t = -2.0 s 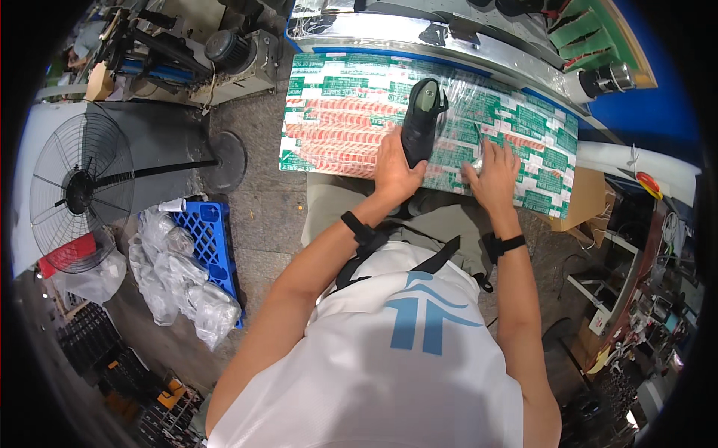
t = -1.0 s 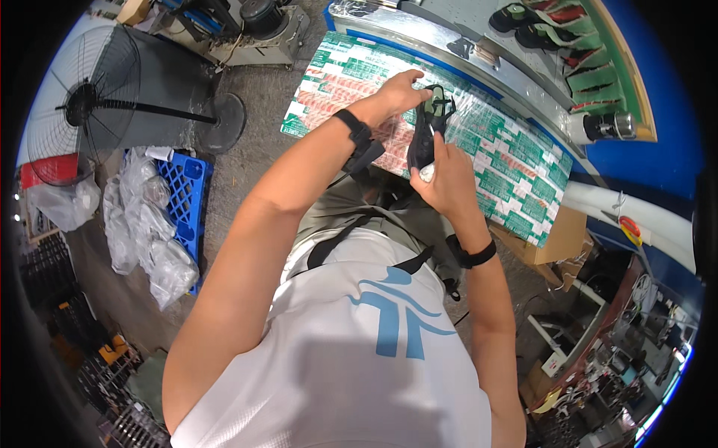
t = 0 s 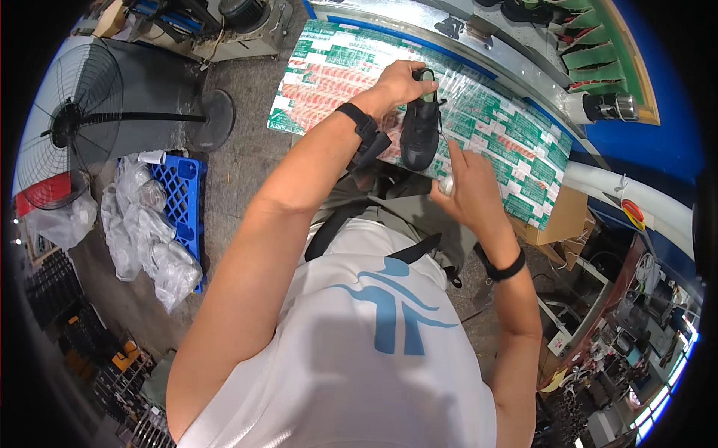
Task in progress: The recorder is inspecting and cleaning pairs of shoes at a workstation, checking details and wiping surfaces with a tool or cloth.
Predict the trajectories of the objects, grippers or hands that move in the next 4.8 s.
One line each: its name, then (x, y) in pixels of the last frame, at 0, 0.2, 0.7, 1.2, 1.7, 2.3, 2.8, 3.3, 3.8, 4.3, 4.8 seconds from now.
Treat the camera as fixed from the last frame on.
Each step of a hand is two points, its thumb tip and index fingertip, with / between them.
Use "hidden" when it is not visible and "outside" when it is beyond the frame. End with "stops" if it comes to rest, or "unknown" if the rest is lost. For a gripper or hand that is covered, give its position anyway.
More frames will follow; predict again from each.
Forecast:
black lace-up shoe with green last: (421, 123) (421, 125) (421, 121) (421, 125) (420, 126) (422, 126) (422, 120) (425, 125) (429, 108) outside outside
white-wrapped tool with thin metal tip: (447, 181) (443, 187) (438, 161) (442, 163) (437, 164) (426, 173) (405, 163) (443, 155) (474, 149) stops
left hand: (436, 88)/(421, 68) (435, 88)/(419, 70) (439, 96)/(421, 68) (440, 99)/(421, 68) (438, 99)/(420, 67) (440, 99)/(421, 68) (439, 99)/(421, 69) (390, 74)/(379, 61) (347, 74)/(330, 52) (327, 83)/(312, 56) (340, 81)/(327, 52)
right hand: (437, 182)/(452, 139) (434, 193)/(452, 153) (424, 162)/(445, 126) (426, 165)/(449, 130) (427, 165)/(447, 134) (412, 175)/(433, 134) (393, 164)/(413, 128) (459, 163)/(488, 133) (424, 107)/(448, 98) outside outside

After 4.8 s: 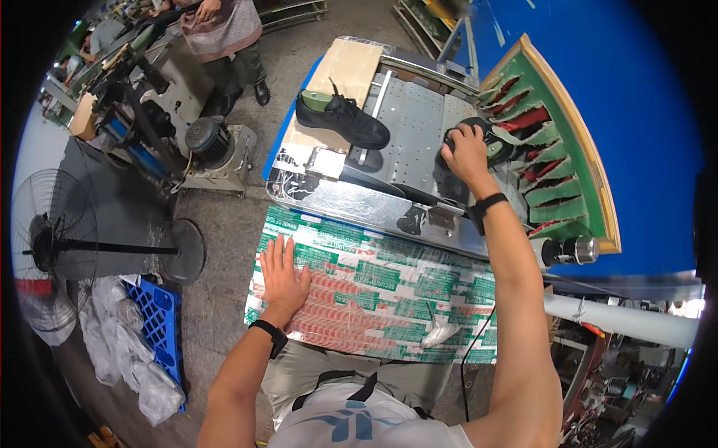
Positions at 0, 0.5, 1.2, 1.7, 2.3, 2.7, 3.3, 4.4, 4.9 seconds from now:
black lace-up shoe with green last: (467, 137) (460, 137) (381, 307) (390, 308) stops
black lace-up shoe with green last: (505, 151) (505, 151) (505, 151) (476, 161) (498, 167) (368, 265) (343, 269) (361, 325) (357, 336)
white-wrapped tool with thin metal tip: (439, 332) (439, 332) (439, 332) (439, 332) (439, 332) (439, 332) hidden (390, 349) (393, 360)
right hand: (446, 148)/(450, 137) (461, 135)/(480, 117) (413, 290)/(389, 285) (472, 139)/(482, 154) (528, 205)/(508, 186) (404, 292)/(390, 274) (422, 313)/(433, 293) (378, 356)/(384, 330) (388, 367)/(390, 347)

